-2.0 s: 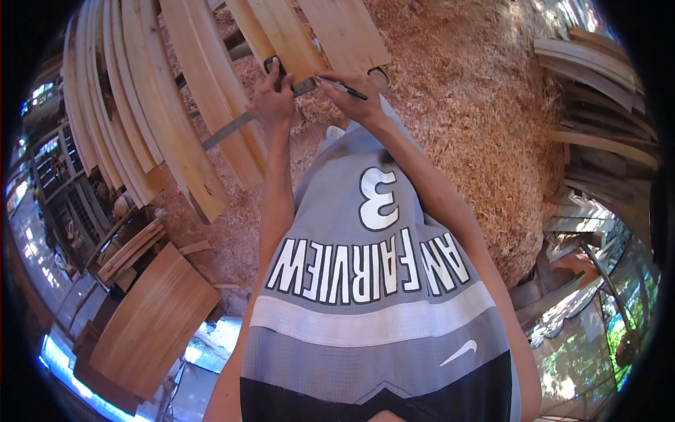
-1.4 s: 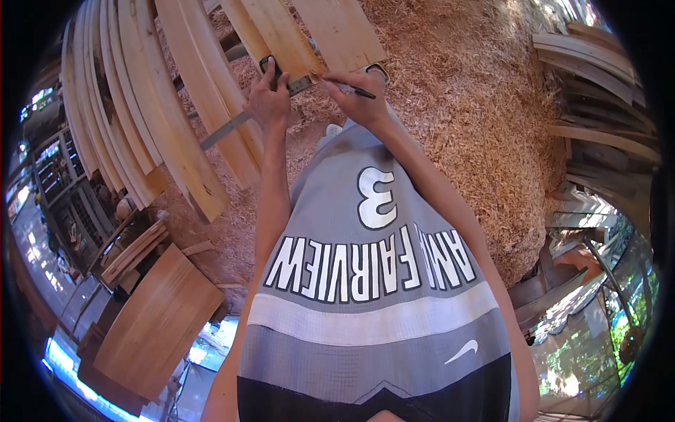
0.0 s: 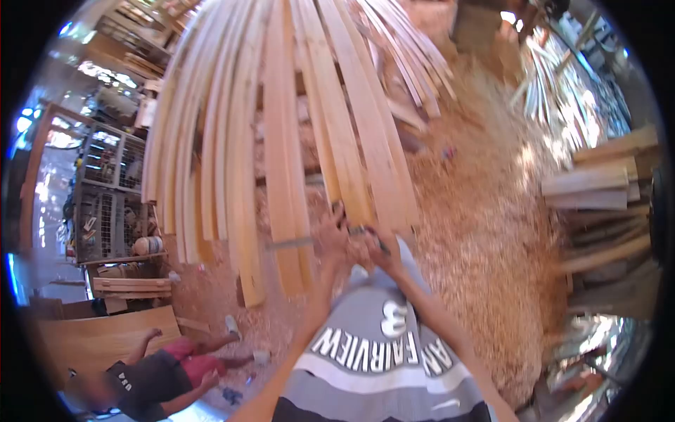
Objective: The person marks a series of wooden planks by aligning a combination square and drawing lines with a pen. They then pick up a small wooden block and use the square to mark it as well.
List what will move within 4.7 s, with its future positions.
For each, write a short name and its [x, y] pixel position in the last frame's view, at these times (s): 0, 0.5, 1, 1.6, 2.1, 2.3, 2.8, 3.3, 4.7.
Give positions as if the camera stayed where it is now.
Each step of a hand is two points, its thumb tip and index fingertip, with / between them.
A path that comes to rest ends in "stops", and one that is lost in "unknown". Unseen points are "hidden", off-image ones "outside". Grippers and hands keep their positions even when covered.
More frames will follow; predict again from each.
metal combination square: [322, 236] [322, 238] [322, 236] [323, 257] [353, 299] [384, 263] [415, 201] [425, 197] [411, 167]
pen with black cap: [379, 243] [382, 242] [385, 243] [416, 257] [451, 217] [441, 190] [421, 176] [438, 185] [433, 149]
left hand: [346, 221]/[340, 204] [350, 219]/[342, 204] [349, 217]/[342, 203] [358, 244]/[349, 225] [383, 290]/[367, 262] [394, 266]/[382, 252] [428, 203]/[414, 196] [438, 207]/[419, 192] [406, 198]/[409, 201]
right hand: [368, 235]/[367, 227] [372, 233]/[373, 225] [374, 234]/[375, 226] [397, 251]/[392, 254] [437, 217]/[428, 215] [431, 195]/[424, 198] [422, 195]/[417, 197] [438, 201]/[436, 202] [428, 158]/[428, 166]

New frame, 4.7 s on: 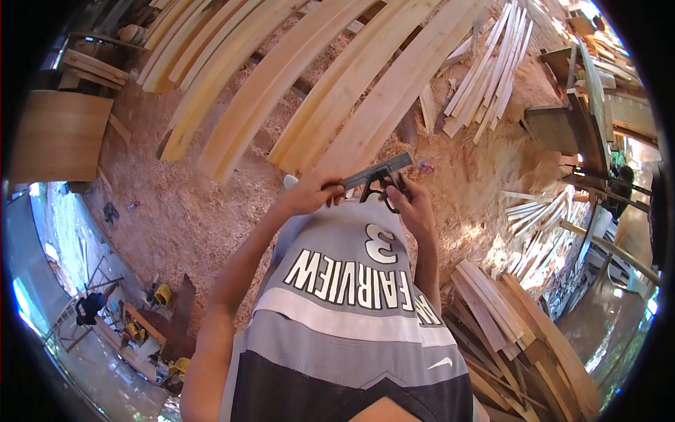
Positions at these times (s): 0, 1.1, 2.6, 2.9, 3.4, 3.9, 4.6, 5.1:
metal combination square: [371, 175] [374, 184] [391, 190] [394, 183] [405, 185] [410, 174] [402, 170] [377, 163]
pen with black cap: [401, 184] [404, 185] [420, 189] [421, 186] [432, 185] [420, 190] [402, 193] [386, 177]
left hand: [342, 192]/[343, 196] [346, 207]/[346, 210] [359, 210]/[359, 214] [360, 206]/[360, 211] [379, 205]/[376, 210] [367, 208]/[362, 227] [373, 200]/[364, 215] [353, 199]/[350, 218]
right hand: [389, 186]/[384, 189] [386, 196]/[385, 195] [399, 203]/[395, 193] [402, 198]/[405, 194] [416, 195]/[417, 194] [402, 204]/[407, 201] [388, 208]/[390, 203] [369, 207]/[375, 191]

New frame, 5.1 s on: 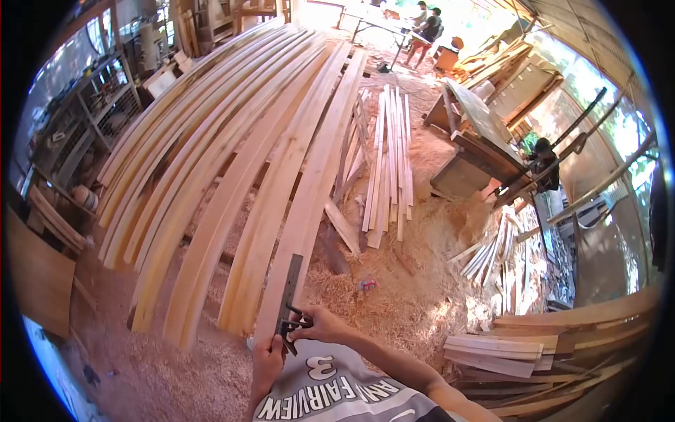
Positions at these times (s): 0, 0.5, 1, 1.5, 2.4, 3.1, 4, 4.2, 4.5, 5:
metal combination square: [287, 304] [290, 294] [288, 293] [289, 297] [252, 327] [191, 331] [189, 325] [192, 318] [194, 324] [201, 326]
pen with black cap: [296, 311] [300, 305] [297, 300] [297, 315] [262, 330] [199, 339] [197, 323] [200, 316] [203, 324] [212, 329]
long wide reddish wooden plank: [227, 188] [227, 188] [227, 188] [227, 188] [227, 188] [227, 188] [227, 188] [199, 239] [207, 243] [206, 257]
left hand: [281, 336]/[286, 351] [277, 327]/[280, 341] [278, 324]/[284, 340] [276, 329]/[281, 338] [252, 350]/[261, 363] [207, 371]/[199, 355] [181, 348]/[168, 351] [180, 329]/[180, 329] [188, 338]/[189, 335] [189, 346]/[189, 344]
right hand: [290, 337]/[294, 325] [292, 321]/[293, 321] [292, 325]/[292, 320] [288, 328]/[287, 321] [259, 347]/[262, 345] [195, 347]/[203, 354] [196, 332]/[208, 337] [197, 324]/[206, 333] [198, 329]/[207, 341] [205, 333]/[213, 340]

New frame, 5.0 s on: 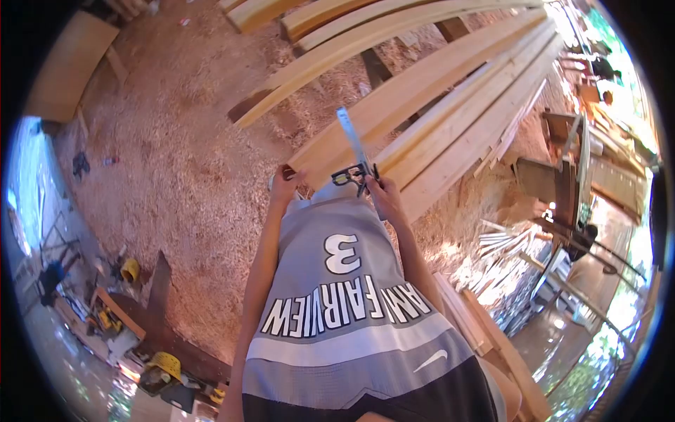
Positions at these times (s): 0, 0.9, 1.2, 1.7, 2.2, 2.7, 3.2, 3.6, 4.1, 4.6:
metal combination square: [360, 162] [415, 208] [412, 200] [428, 208] [406, 243] [349, 244] [347, 249] [303, 184] [364, 159] [341, 160]
pen with black cap: [377, 174] [422, 213] [416, 210] [431, 220] [407, 254] [380, 241] [343, 223] [303, 204] [322, 165] [296, 139]
long wide reddish wooden plank: [406, 93] [428, 39] [424, 37] [388, 59] [454, 90] [394, 102] stops
narrow yellowish plank with dark end: [353, 44] [353, 44] [353, 44] [353, 44] [353, 44] [402, 71] [454, 47] [356, 68] stops
left hand: [304, 170]/[296, 164] [256, 115]/[267, 117] [265, 116]/[268, 116] [258, 132]/[255, 131] [338, 176]/[339, 153] [314, 149]/[314, 140] [281, 123]/[282, 124] [286, 114]/[307, 114] [367, 143]/[369, 149] [349, 156]/[359, 166]
right hand: [368, 175]/[364, 185] [414, 209]/[409, 215] [405, 203]/[399, 207] [421, 209]/[419, 206] [402, 239]/[399, 240] [345, 241]/[341, 241] [349, 245]/[346, 236] [304, 187]/[297, 180] [325, 171]/[326, 143] [296, 126]/[286, 125]

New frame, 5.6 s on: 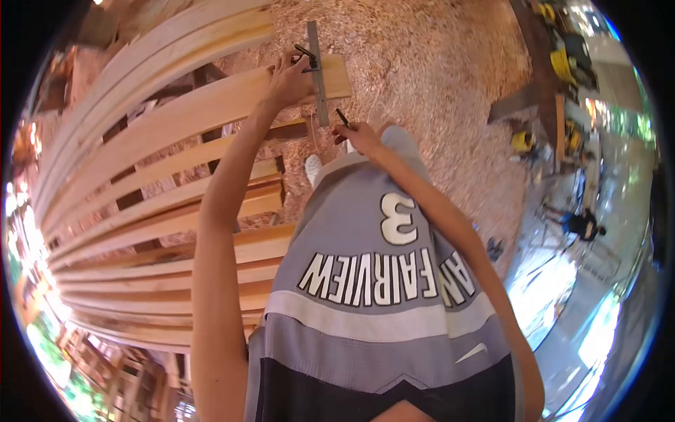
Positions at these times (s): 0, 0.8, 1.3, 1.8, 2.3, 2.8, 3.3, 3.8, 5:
metal combination square: [316, 73] [324, 106] [327, 121] [328, 119] [328, 119] [324, 96] [324, 97] [325, 103] [316, 86]
pen with black cap: [344, 119] [346, 142] [349, 147] [351, 149] [351, 149] [396, 122] [384, 136] [393, 128] hidden
left hand: [313, 89]/[311, 62] [317, 104]/[306, 81] [320, 105]/[314, 86] [314, 103]/[309, 84] [315, 104]/[308, 83] [314, 103]/[310, 83] [315, 104]/[311, 83] [317, 107]/[306, 86] [305, 86]/[290, 59]
right hand: [334, 128]/[335, 137] [331, 141]/[326, 146] [330, 146]/[328, 146] [332, 144]/[330, 147] [332, 145]/[330, 145] [395, 112]/[382, 109] [366, 129]/[360, 126] [379, 113]/[374, 109] [401, 195]/[395, 188]

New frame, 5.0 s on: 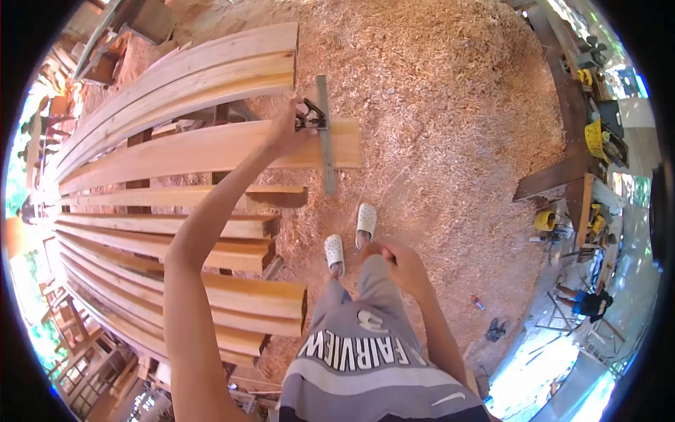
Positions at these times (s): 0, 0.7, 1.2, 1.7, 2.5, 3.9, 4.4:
metal combination square: [324, 132] [325, 228] [246, 227] [206, 228] [207, 214] [198, 209] [200, 209]
pen with black cap: hidden [360, 228] [347, 113] [341, 127] [339, 120] [332, 126] [331, 126]
long wide reddish wooden plank: [195, 151] [195, 151] [198, 155] [197, 168] [167, 167] [153, 166] [153, 165]
left hand: [313, 131]/[303, 101] [330, 249]/[292, 229] [253, 236]/[235, 238] [207, 216]/[202, 231] [212, 216]/[205, 225] [203, 214]/[198, 226] [205, 215]/[200, 225]
right hand: [389, 259]/[385, 251] [337, 242]/[342, 248] [341, 122]/[346, 105] [337, 146]/[343, 141] [323, 133]/[340, 131] [317, 136]/[339, 131] [314, 132]/[335, 133]

